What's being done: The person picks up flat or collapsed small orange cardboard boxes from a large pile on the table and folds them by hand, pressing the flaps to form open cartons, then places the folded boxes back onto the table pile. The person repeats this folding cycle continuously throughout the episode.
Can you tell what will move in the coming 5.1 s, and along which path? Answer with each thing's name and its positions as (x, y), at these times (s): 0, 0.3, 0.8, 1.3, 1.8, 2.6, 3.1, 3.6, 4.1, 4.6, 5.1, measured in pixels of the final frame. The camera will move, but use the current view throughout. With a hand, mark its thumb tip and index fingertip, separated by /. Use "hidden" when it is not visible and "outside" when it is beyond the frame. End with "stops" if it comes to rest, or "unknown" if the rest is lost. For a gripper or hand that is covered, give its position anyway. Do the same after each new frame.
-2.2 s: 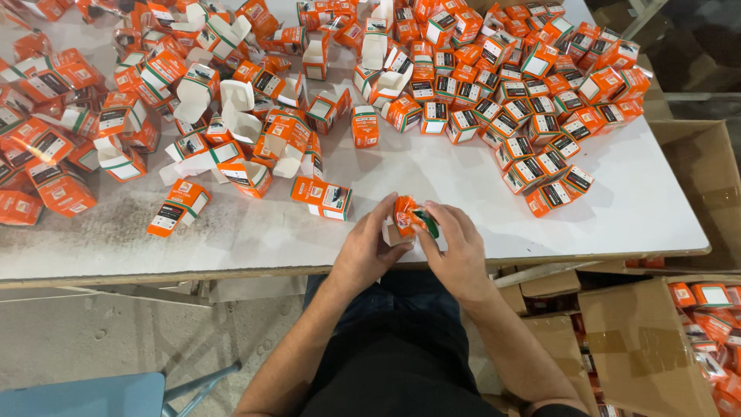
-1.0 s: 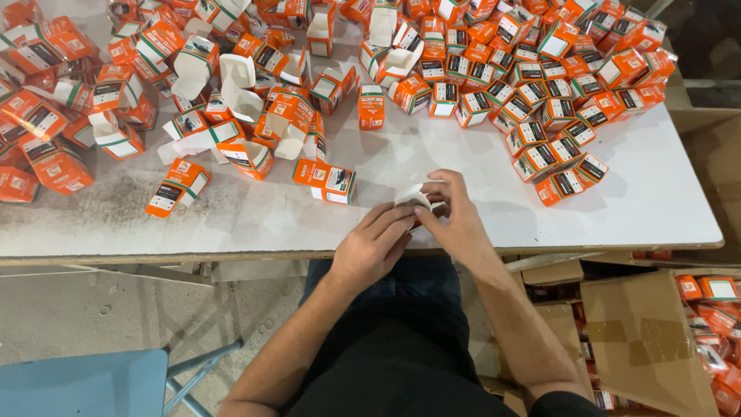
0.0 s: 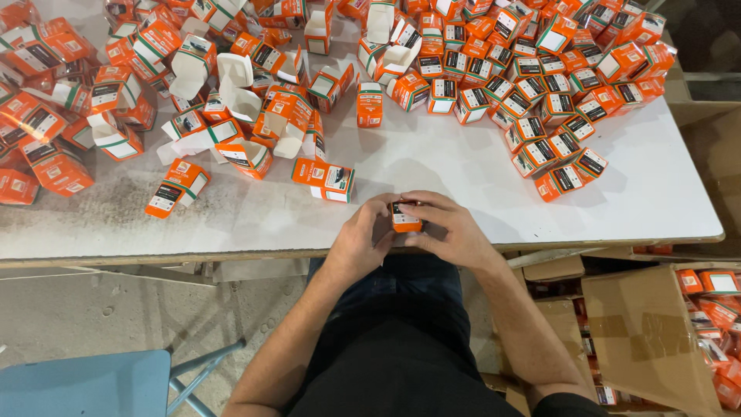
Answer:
small orange carton: (406, 217) (404, 214) (423, 203) (505, 149) stops
small orange carton: (323, 180) (323, 180) (323, 180) (323, 180) (323, 180) (333, 174) (392, 220) (402, 210) (407, 201) (409, 204) (409, 207)
orange plastic packet: hidden hidden hidden hidden (429, 172) (463, 216) (430, 219) (437, 210) (447, 216) (421, 197) (407, 210)
left hand: (395, 233)/(384, 211) (395, 234)/(389, 207) (388, 212)/(393, 190) (285, 13)/(285, 7) (421, 148)/(425, 140) (344, 206)/(320, 184) (401, 246)/(397, 210) (386, 231)/(385, 216) (395, 226)/(390, 202) (406, 232)/(407, 186) (414, 226)/(411, 195)
right hand: (411, 235)/(404, 209) (411, 223)/(406, 207) (434, 221)/(428, 197) (495, 195)/(500, 181) (438, 219)/(478, 153) (446, 196)/(447, 216) (407, 214)/(413, 197) (419, 204)/(421, 189) (435, 234)/(448, 203) (406, 230)/(407, 196) (411, 219)/(412, 199)

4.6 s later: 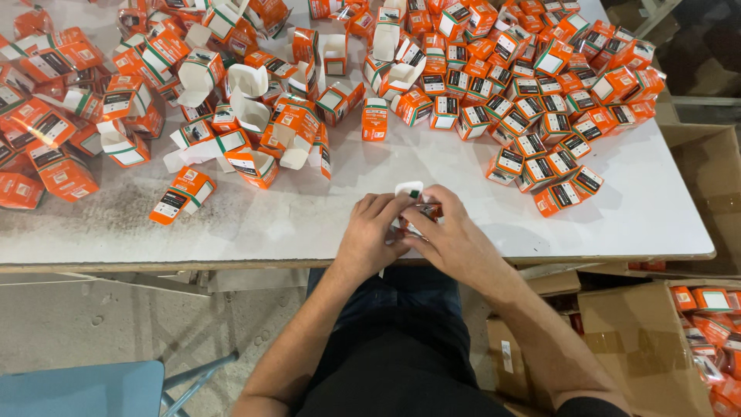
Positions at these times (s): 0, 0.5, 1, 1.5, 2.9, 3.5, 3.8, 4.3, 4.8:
small orange carton: (411, 217) (411, 220) (412, 216) (406, 221) (493, 134) stops
orange plastic packet: (424, 210) (409, 222) (413, 212) hidden hidden hidden hidden hidden hidden
small orange carton: (374, 119) (374, 119) (374, 119) (374, 119) (374, 119) (374, 119) (374, 119) (375, 119) (389, 215)
orange plastic packet: hidden hidden hidden hidden hidden hidden hidden (395, 230) (425, 224)
left hand: (407, 245)/(409, 199) (416, 239)/(413, 208) (402, 243)/(409, 222) (402, 242)/(401, 222) (348, 52)/(344, 23) (363, 13)/(372, 6) (376, 96)/(394, 87) (392, 132)/(382, 101) (389, 240)/(385, 203)
right hand: (408, 242)/(410, 209) (412, 231)/(413, 212) (410, 240)/(414, 211) (417, 225)/(418, 207) (462, 206)/(470, 184) (464, 222)/(466, 212) (431, 214)/(460, 171) (389, 234)/(402, 217) (426, 204)/(423, 209)

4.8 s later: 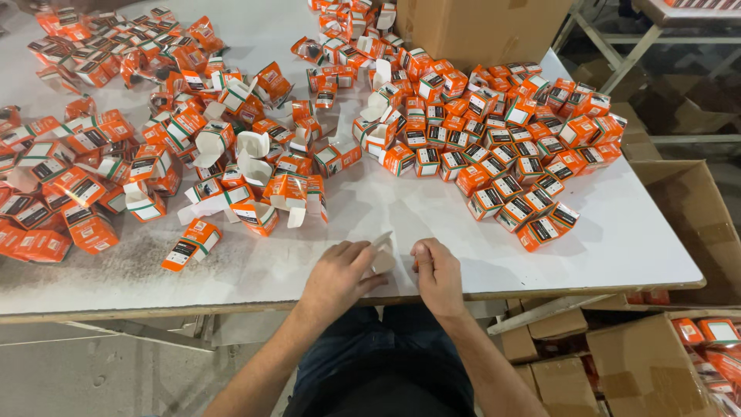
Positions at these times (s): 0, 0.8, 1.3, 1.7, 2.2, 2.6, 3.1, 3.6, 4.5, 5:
small orange carton: (380, 257) (396, 259) (392, 263) (392, 262) (390, 257) (394, 256) (397, 256) (399, 265) (465, 209) (475, 202)
orange plastic packet: (417, 265) (420, 265) (422, 264) (396, 257) (390, 262) (394, 260) hidden hidden hidden hidden
small orange carton: hidden hidden hidden hidden hidden hidden hidden (396, 161) (396, 161) (411, 167)
left hand: (382, 281)/(375, 246) (394, 282)/(386, 253) (396, 283)/(389, 242) (393, 281)/(389, 253) (396, 278)/(386, 244) (394, 280)/(381, 253) (385, 278)/(391, 259) (390, 283)/(382, 255) (310, 242)/(269, 200) (430, 217)/(448, 151)
right hand: (417, 246)/(414, 251) (419, 245)/(427, 256) (414, 278)/(436, 263) (398, 283)/(400, 250) (397, 256)/(393, 247) (397, 272)/(398, 250) (400, 281)/(398, 251) (403, 280)/(399, 254) (466, 226)/(472, 199) (459, 218)/(488, 170)

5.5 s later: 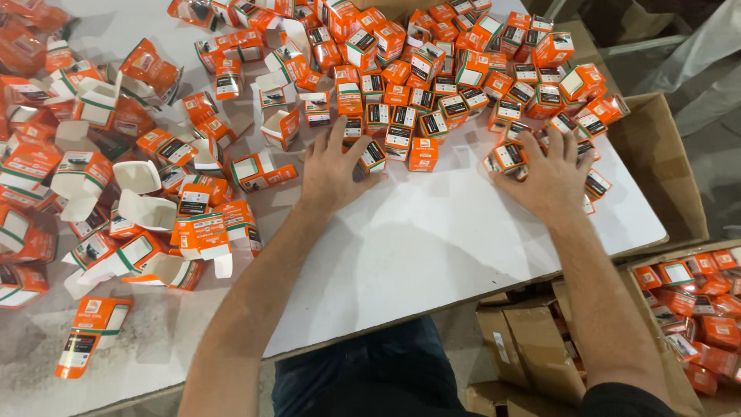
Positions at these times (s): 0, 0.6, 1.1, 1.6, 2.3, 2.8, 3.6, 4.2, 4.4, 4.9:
bunch of closed orange cartons: (556, 89) (556, 89) (555, 74) (623, 147) hidden hidden hidden hidden hidden hidden
bunch of closed orange cartons: (405, 125) (405, 125) (405, 125) (405, 125) (405, 125) (399, 128) (580, 153) hidden hidden hidden
small orange carton: (369, 155) (370, 159) (369, 159) (371, 158) (342, 162) (342, 161) (332, 163) (331, 160) (331, 157) hidden
bunch of closed orange cartons: hidden hidden hidden hidden hidden hidden (413, 69) (392, 68) (390, 71) (398, 59)
left hand: (382, 181)/(368, 139) (382, 180)/(368, 141) (379, 181)/(365, 142) (380, 180)/(367, 144) (331, 138)/(320, 124) (339, 140)/(327, 128) (320, 142)/(311, 131) (320, 141)/(315, 121) (322, 139)/(321, 125) (363, 151)/(364, 130)
right hand: (495, 178)/(522, 139) (607, 128)/(646, 89) (490, 52)/(510, 27) (629, 92)/(644, 83) (548, 100)/(559, 85) (386, 144)/(383, 110) (542, 142)/(542, 123) (339, 101)/(336, 72) (332, 103)/(329, 72) (339, 81)/(340, 31)

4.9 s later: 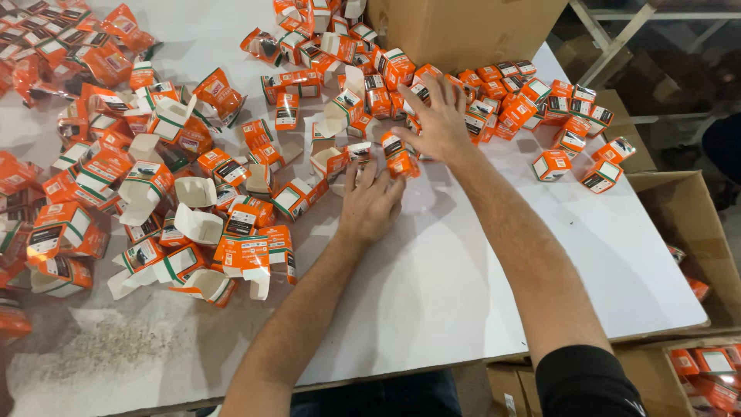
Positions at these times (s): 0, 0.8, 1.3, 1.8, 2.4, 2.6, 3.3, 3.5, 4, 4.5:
bunch of closed orange cartons: (446, 114) (462, 130) (589, 178) hidden hidden hidden hidden hidden hidden hidden
bunch of closed orange cartons: hidden hidden (573, 128) (576, 133) (622, 193) hidden hidden hidden hidden hidden
bunch of closed orange cartons: hidden hidden hidden (498, 112) (498, 112) (498, 112) (489, 106) (494, 111) (598, 157) hidden
left hand: (401, 193)/(406, 174) (366, 185)/(363, 163) (366, 188)/(361, 166) (366, 189)/(360, 168) (364, 191)/(359, 170) (366, 190)/(360, 170) (368, 187)/(360, 170) (365, 189)/(361, 170) (368, 189)/(362, 170) (364, 187)/(365, 159)
right hand: (389, 127)/(397, 84) (415, 131)/(424, 108) (538, 168)/(554, 147) (575, 127)/(610, 94) (622, 165)/(644, 157) (636, 141)/(660, 129) (439, 122)/(468, 82) (452, 111)/(474, 78) (559, 157)/(579, 155) (591, 142)/(608, 127)

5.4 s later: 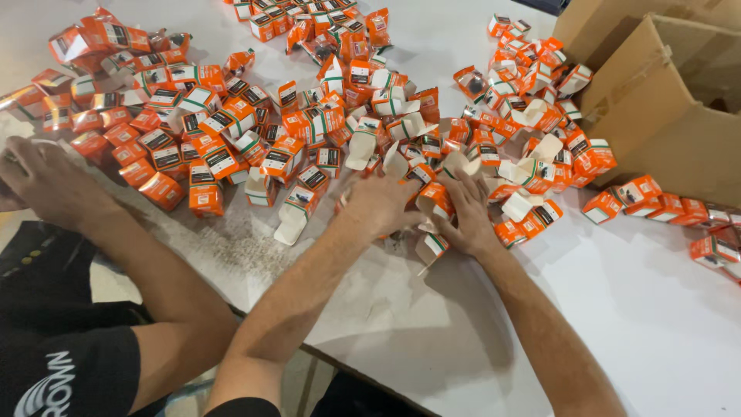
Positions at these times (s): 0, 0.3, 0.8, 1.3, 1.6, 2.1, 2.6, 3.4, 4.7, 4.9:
small orange carton: (431, 248) (431, 248) (431, 248) (431, 248) (450, 262) (469, 351) (464, 351) (481, 369) stops
orange plastic packet: (425, 104) (425, 104) (423, 106) (510, 269) (532, 322) (491, 355) (494, 359) (478, 358) (477, 364) hidden
left hand: (418, 217)/(416, 180) (375, 142)/(384, 130) (416, 116)/(422, 88) (514, 287)/(517, 256) (442, 262)/(471, 244) (448, 343)/(449, 338) (454, 366)/(460, 332) (469, 376)/(478, 346) (461, 383)/(478, 370) (461, 380)/(472, 370)
right hand: (435, 218)/(441, 177) (442, 228)/(446, 194) (462, 206)/(470, 189) (537, 267)/(517, 237) (533, 303)/(525, 301) (476, 342)/(496, 341) (480, 348)/(509, 347) (471, 370)/(493, 350) (468, 373)/(489, 347) (468, 377)/(476, 356)

